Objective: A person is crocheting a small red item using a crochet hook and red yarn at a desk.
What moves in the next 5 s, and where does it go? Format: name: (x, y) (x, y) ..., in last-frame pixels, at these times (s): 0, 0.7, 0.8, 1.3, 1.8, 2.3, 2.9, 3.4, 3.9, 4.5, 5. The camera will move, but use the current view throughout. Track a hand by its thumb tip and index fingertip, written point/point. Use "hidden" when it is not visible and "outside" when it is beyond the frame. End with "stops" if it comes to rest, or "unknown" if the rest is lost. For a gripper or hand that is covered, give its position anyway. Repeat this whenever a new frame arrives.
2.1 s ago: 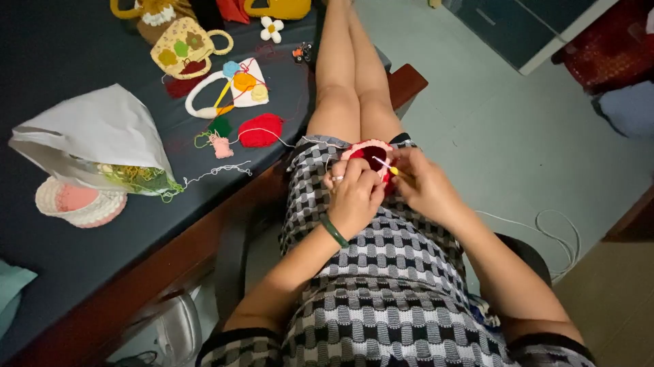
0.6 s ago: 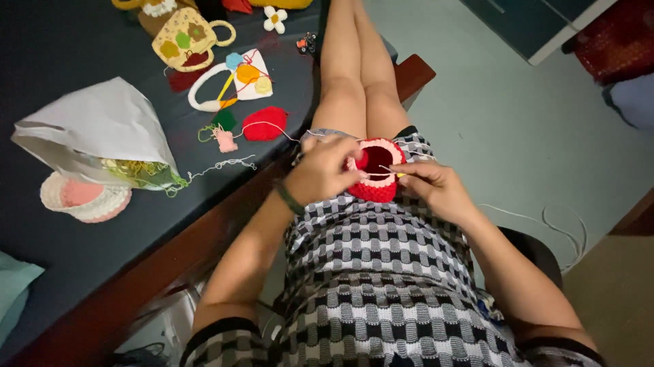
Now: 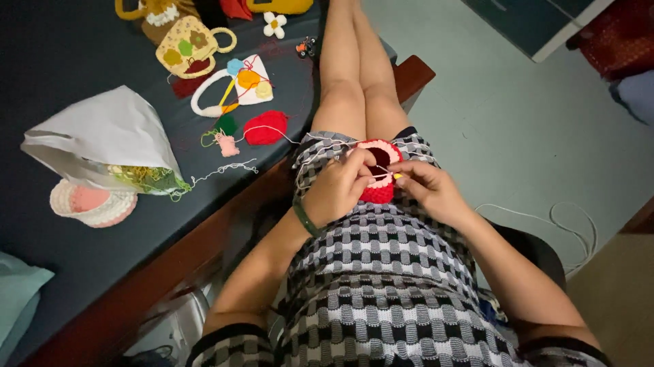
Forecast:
red crochet pouch with pink rim: (375, 171) (375, 172) (376, 173) (375, 183) (374, 185) (375, 187) (375, 189) (374, 170) (371, 182) (368, 172) (377, 197)
yellow-handled crochet hook: (395, 175) (396, 175) (398, 176) (401, 184) (401, 185) (405, 188) (415, 198) (398, 180) (412, 182) (396, 185) (407, 189)
left hand: (372, 180)/(374, 165) (391, 190)/(385, 161) (389, 187)/(388, 162) (381, 190)/(390, 167) (387, 191)/(395, 167) (377, 188)/(397, 161) (377, 194)/(402, 181) (382, 180)/(390, 169) (385, 188)/(387, 162) (390, 185)/(395, 171) (384, 204)/(391, 161)
right hand: (397, 178)/(388, 165) (398, 180)/(389, 168) (401, 180)/(392, 168) (402, 189)/(389, 172) (402, 190)/(391, 177) (423, 196)/(400, 187) (428, 211)/(405, 202) (402, 187)/(393, 179) (416, 191)/(395, 181) (402, 189)/(396, 179) (410, 196)/(407, 189)

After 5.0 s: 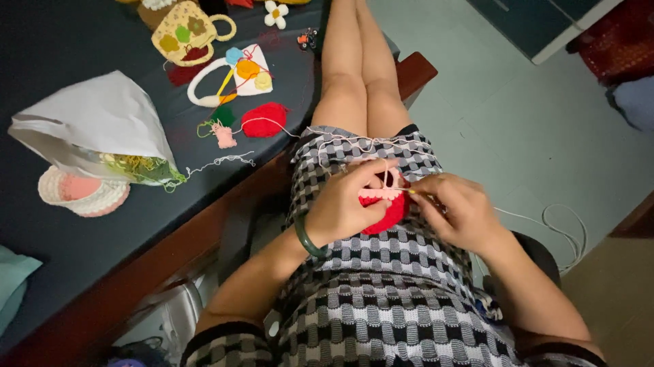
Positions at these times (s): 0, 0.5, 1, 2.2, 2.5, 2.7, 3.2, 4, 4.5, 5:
red crochet pouch with pink rim: (381, 198) (385, 201) (385, 204) (382, 201) (378, 192) (376, 170) (378, 194) (381, 188) (378, 206) (380, 208)
yellow-handled crochet hook: (411, 191) (415, 200) (423, 211) (426, 209) (416, 196) (403, 188) (421, 189) (408, 195) (410, 197) (419, 211)
left hand: (388, 205)/(396, 162) (380, 220)/(408, 185) (378, 229)/(416, 199) (384, 215)/(406, 186) (389, 202)/(398, 178) (398, 192)/(399, 172) (387, 192)/(387, 172) (395, 199)/(397, 168) (379, 213)/(399, 181) (376, 222)/(407, 195)
right hand: (414, 198)/(412, 190) (419, 205)/(421, 204) (431, 210)/(425, 213) (437, 223)/(413, 212) (426, 213)/(410, 202) (411, 194)/(402, 181) (424, 198)/(405, 186) (406, 205)/(411, 188) (420, 204)/(414, 201) (425, 213)/(419, 213)

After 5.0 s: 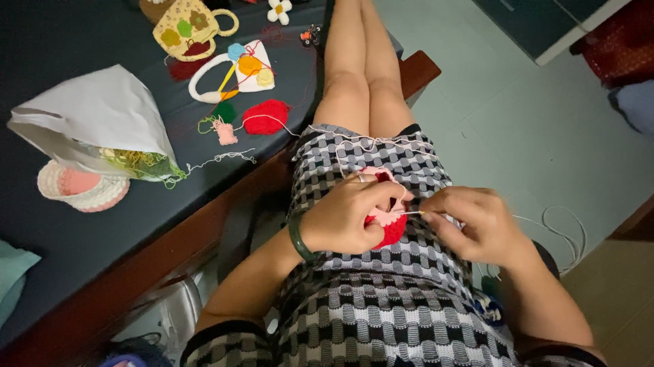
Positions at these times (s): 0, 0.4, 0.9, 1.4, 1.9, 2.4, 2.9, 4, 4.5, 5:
red crochet pouch with pink rim: (382, 209) (384, 206) (387, 209) (375, 190) (383, 186) (373, 186) (380, 202) (382, 216) (377, 212) (370, 206)
yellow-handled crochet hook: (421, 212) (412, 201) (431, 216) (413, 195) (422, 187) (408, 192) (409, 200) (413, 213) (416, 211) (420, 210)
left hand: (377, 222)/(410, 196) (391, 214)/(401, 182) (389, 219)/(413, 196) (397, 196)/(404, 173) (387, 191)/(392, 164) (392, 190)/(401, 176) (398, 206)/(404, 158) (387, 218)/(411, 180) (372, 212)/(403, 179) (382, 209)/(414, 180)
right hand: (427, 214)/(421, 214) (421, 209)/(400, 197) (440, 226)/(409, 219) (417, 207)/(405, 205) (423, 196)/(404, 184) (414, 197)/(402, 187) (418, 207)/(404, 195) (421, 218)/(399, 206) (437, 216)/(407, 211) (425, 224)/(408, 211)

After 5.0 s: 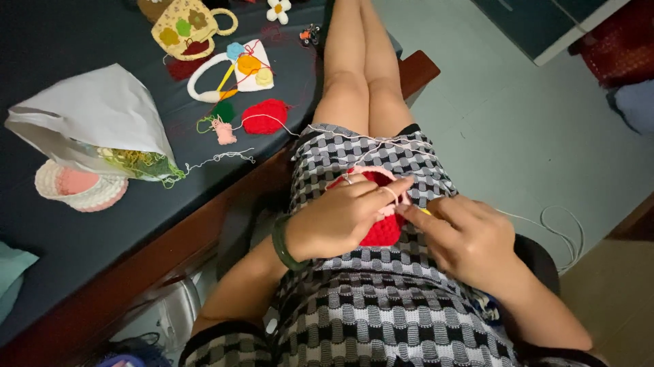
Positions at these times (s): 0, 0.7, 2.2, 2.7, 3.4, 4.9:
red crochet pouch with pink rim: (373, 206) (382, 193) (381, 211) (381, 206) (386, 205) (372, 172)
yellow-handled crochet hook: (423, 210) (424, 190) (419, 208) (409, 208) (432, 213) (406, 191)
left hand: (385, 210)/(418, 180) (396, 194)/(399, 179) (376, 222)/(413, 200) (390, 217)/(398, 199) (387, 218)/(417, 188) (397, 192)/(404, 166)
right hand: (427, 225)/(410, 211) (427, 198)/(408, 186) (428, 211)/(428, 212) (417, 212)/(400, 199) (439, 223)/(411, 214) (412, 197)/(406, 182)

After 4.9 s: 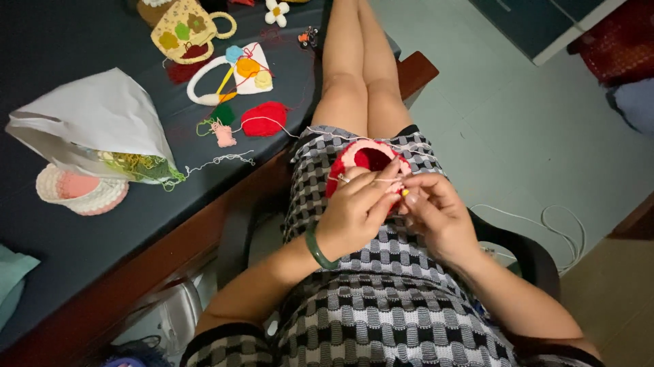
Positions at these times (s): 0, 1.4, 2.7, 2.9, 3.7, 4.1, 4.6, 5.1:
red crochet pouch with pink rim: (370, 173) (379, 190) (382, 218) (376, 217) (385, 213) (389, 210) (380, 183) (382, 188)
yellow-handled crochet hook: (405, 192) (406, 199) (414, 207) (419, 214) (420, 210) (436, 214) (413, 200) (424, 191)
left hand: (395, 193)/(401, 167) (394, 197)/(396, 156) (384, 220)/(414, 165) (379, 225)/(416, 191) (390, 220)/(412, 177) (389, 215)/(423, 177) (392, 202)/(406, 167) (396, 202)/(397, 170)
right hand: (411, 197)/(405, 183) (406, 203)/(397, 189) (426, 215)/(416, 210) (432, 216)/(421, 216) (431, 214)/(408, 203) (444, 220)/(412, 213) (417, 207)/(402, 197) (426, 198)/(407, 189)

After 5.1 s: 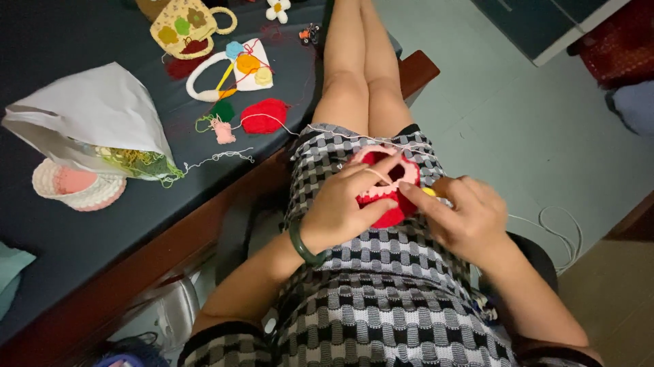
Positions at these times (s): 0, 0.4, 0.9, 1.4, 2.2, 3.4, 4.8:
red crochet pouch with pink rim: (385, 187) (379, 189) (383, 210) (382, 225) (382, 204) (384, 175) (380, 216)
yellow-handled crochet hook: (427, 191) (409, 201) (413, 200) (422, 211) (415, 211) (414, 194) (414, 203)
left hand: (399, 202)/(401, 169) (386, 197)/(406, 179) (391, 207)/(390, 196) (379, 225)/(384, 218) (396, 215)/(419, 164) (403, 208)/(403, 151) (382, 215)/(381, 204)
right hand: (429, 197)/(410, 188) (411, 206)/(399, 200) (415, 207)/(423, 196) (426, 213)/(433, 201) (423, 214)/(399, 206) (415, 199)/(410, 185) (426, 206)/(416, 204)

